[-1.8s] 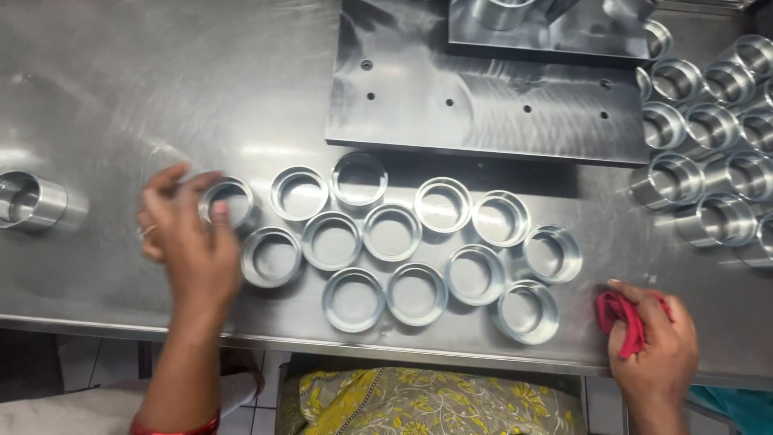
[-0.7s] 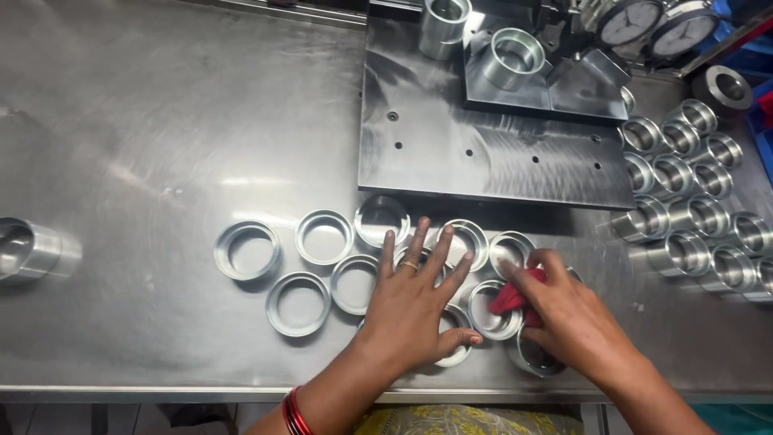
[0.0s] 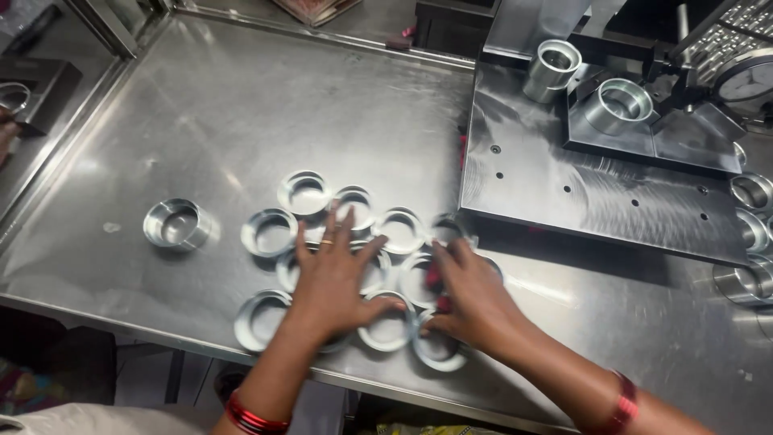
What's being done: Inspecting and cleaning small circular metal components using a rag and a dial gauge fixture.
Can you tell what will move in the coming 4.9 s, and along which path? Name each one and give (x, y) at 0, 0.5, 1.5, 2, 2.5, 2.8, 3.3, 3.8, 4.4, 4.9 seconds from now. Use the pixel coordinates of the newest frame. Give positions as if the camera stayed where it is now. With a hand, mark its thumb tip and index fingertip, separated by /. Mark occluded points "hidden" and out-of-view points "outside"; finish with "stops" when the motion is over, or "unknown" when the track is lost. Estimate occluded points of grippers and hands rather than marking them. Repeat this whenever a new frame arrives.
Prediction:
red rag: (435, 284) (332, 223) (530, 286) hidden hidden hidden hidden hidden hidden hidden
steel ring cup: (304, 193) (216, 143) hidden hidden hidden hidden hidden hidden hidden hidden
steel ring cup: (351, 208) (242, 169) hidden hidden hidden hidden hidden hidden hidden hidden
steel ring cup: (397, 231) (284, 188) hidden hidden hidden hidden hidden hidden hidden hidden
steel ring cup: (448, 232) (342, 189) hidden hidden hidden hidden hidden hidden hidden hidden
steel ring cup: (423, 278) (303, 237) hidden hidden hidden hidden hidden hidden hidden hidden
steel ring cup: (441, 342) (329, 286) hidden hidden hidden hidden hidden hidden hidden hidden
steel ring cup: (385, 321) (264, 279) hidden hidden hidden hidden hidden hidden hidden hidden
steel ring cup: (175, 225) (137, 227) hidden hidden hidden hidden hidden hidden hidden hidden
steel ring cup: hidden hidden outside (748, 128) (729, 134) (729, 134) (711, 158) (557, 282) hidden hidden
steel ring cup: hidden hidden outside outside outside outside outside outside outside (739, 172)
steel ring cup: hidden hidden hidden hidden hidden (764, 237) (764, 237) (764, 237) (757, 233) outside
left hand: (405, 309)/(386, 236) (286, 263)/(275, 203) (526, 316)/(540, 305) unknown
right hand: (429, 332)/(436, 240) (339, 242)/(336, 231) outside (727, 159)/(736, 145) (764, 218)/outside (732, 343)/(749, 307) (741, 340)/(748, 332) (712, 182)/(718, 168) (722, 270)/(732, 243) outside

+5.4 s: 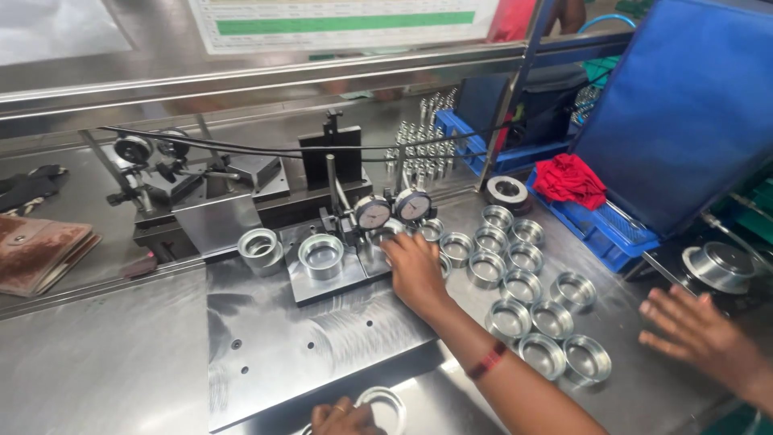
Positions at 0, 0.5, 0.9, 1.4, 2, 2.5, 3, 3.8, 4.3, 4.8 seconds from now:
steel ring cup: (379, 411) (369, 398) (369, 398) (369, 398) hidden hidden hidden hidden hidden hidden
steel ring cup: (380, 245) (386, 235) (393, 256) hidden hidden hidden hidden hidden hidden hidden
steel ring cup: (508, 320) (506, 318) (505, 326) (465, 273) (386, 234) (399, 222) (444, 403) hidden hidden hidden
steel ring cup: hidden (487, 265) (487, 265) (487, 265) (487, 265) (468, 290) (429, 251) (383, 235) (386, 245) (413, 387)
steel ring cup: hidden hidden hidden hidden hidden (491, 255) (491, 255) (488, 260) (495, 290) (395, 241)
left hand: (378, 430)/(375, 425) (393, 302)/(390, 267) (402, 285)/(399, 270) unknown
right hand: (392, 261)/(382, 247) (495, 355)/(504, 314) (497, 354)/(498, 335) (463, 300)/(465, 284) (404, 252)/(398, 237) (467, 314)/(466, 301) (437, 273)/(435, 260) (475, 294)/(480, 261) (490, 306)/(494, 293) (396, 266)/(394, 256)

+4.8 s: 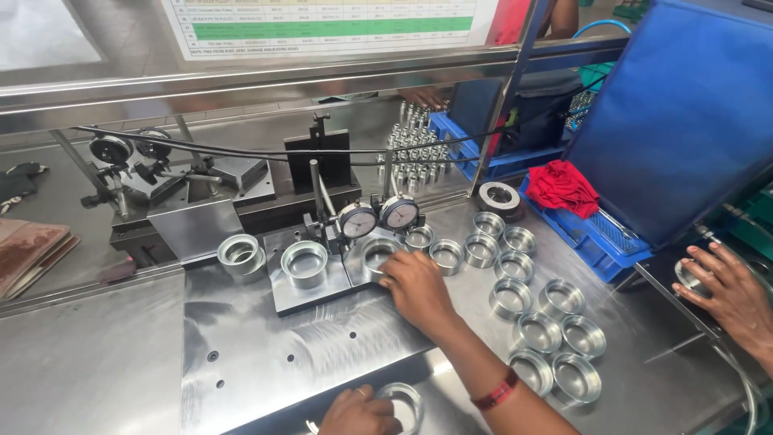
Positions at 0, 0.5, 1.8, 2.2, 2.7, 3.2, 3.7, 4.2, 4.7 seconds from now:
steel ring cup: (382, 257) (378, 246) (398, 416) (386, 412) (386, 412) hidden hidden hidden hidden
steel ring cup: (510, 297) (516, 297) (379, 248) (375, 265) outside hidden hidden hidden hidden
steel ring cup: (529, 371) hidden (528, 375) (520, 385) (386, 275) (376, 247) (397, 310) (436, 396) (442, 405)
steel ring cup: hidden hidden (525, 350) (525, 350) (525, 350) (525, 350) (511, 358) (373, 262) (373, 255)
left hand: (390, 434)/(389, 431) (379, 341)/(375, 322) (410, 421)/(413, 401) (386, 297)/(379, 283) outside (408, 368)/(403, 353) (400, 342)/(400, 326) (440, 426)/(429, 418) (391, 345)/(387, 315)
right hand: (383, 282)/(381, 271) (488, 303)/(495, 280) (512, 375)/(515, 358) (519, 406)/(524, 388) (393, 297)/(390, 286) (467, 296)/(469, 277) (509, 375)/(517, 363) (383, 283)/(380, 272) (487, 297)/(514, 264)

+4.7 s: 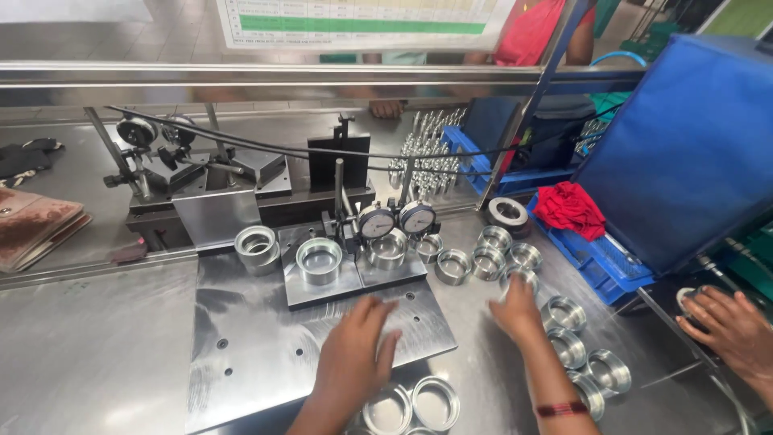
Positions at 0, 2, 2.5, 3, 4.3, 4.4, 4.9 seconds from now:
steel ring cup: (519, 284) (379, 275) hidden hidden hidden hidden hidden
steel ring cup: (453, 265) (439, 265) (396, 245) (397, 246) outside outside outside
steel ring cup: (428, 247) (428, 247) (437, 247) (444, 247) (391, 255) (412, 292) outside
left hand: (397, 336)/(395, 307) (381, 309)/(375, 295) unknown
right hand: (489, 301)/(518, 270) (438, 293)/(439, 280) (419, 260)/(412, 247) (440, 278)/(439, 253) (395, 286)/(395, 271) (418, 324)/(422, 309) outside

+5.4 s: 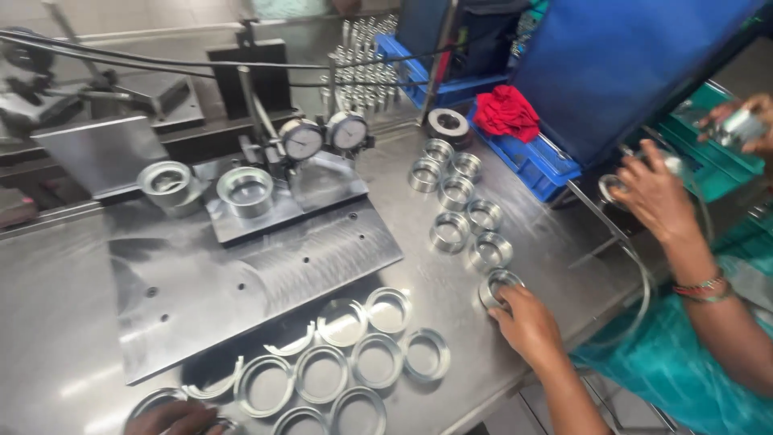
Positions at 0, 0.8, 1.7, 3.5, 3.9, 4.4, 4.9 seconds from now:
steel ring cup: (501, 290) (324, 167) (436, 359) hidden hidden hidden hidden
steel ring cup: hidden (489, 260) (489, 260) (489, 260) (325, 183) (375, 307) (408, 292)
steel ring cup: hidden hidden hidden (452, 236) (449, 244) (321, 171) (315, 172)
steel ring cup: hidden hidden hidden (511, 236) (511, 236) (511, 236) (489, 241)
left hand: (251, 405)/(239, 391) (363, 391)/(332, 327) (420, 380)/(409, 317) (359, 289)/(361, 262) (334, 213)/(329, 188) (367, 344)/(362, 327) (411, 315)/(402, 312)
right hand: (493, 308)/(501, 293) (334, 191)/(322, 178) (474, 305)/(461, 282) (444, 274)/(450, 241) (448, 265)/(454, 251) (333, 192)/(322, 179) (484, 260)/(491, 235)

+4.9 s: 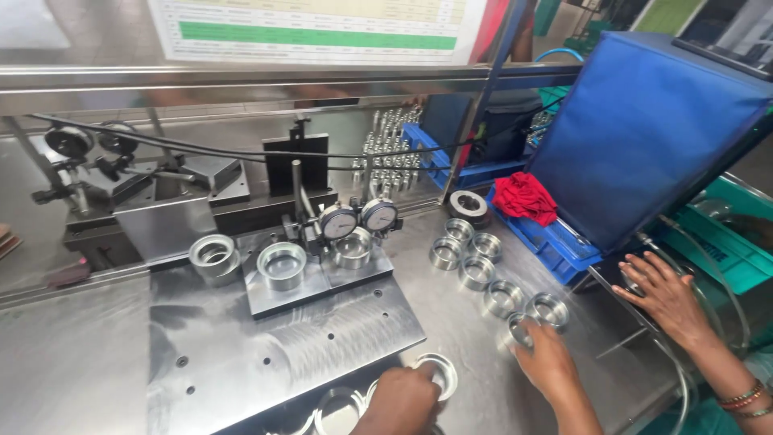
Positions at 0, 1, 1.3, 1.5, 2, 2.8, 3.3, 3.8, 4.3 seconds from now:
steel ring cup: (351, 248) (349, 321) (447, 416) outside (464, 418) stops
steel ring cup: (522, 331) (381, 276) (353, 249) (410, 283) (518, 434) outside hidden hidden hidden
left hand: (438, 405)/(429, 400) (354, 356)/(348, 342) outside/(425, 433) outside outside outside unknown
right hand: (514, 347)/(521, 321) (388, 294)/(383, 282) (371, 266)/(360, 250) (415, 305)/(417, 291) outside outside outside outside outside

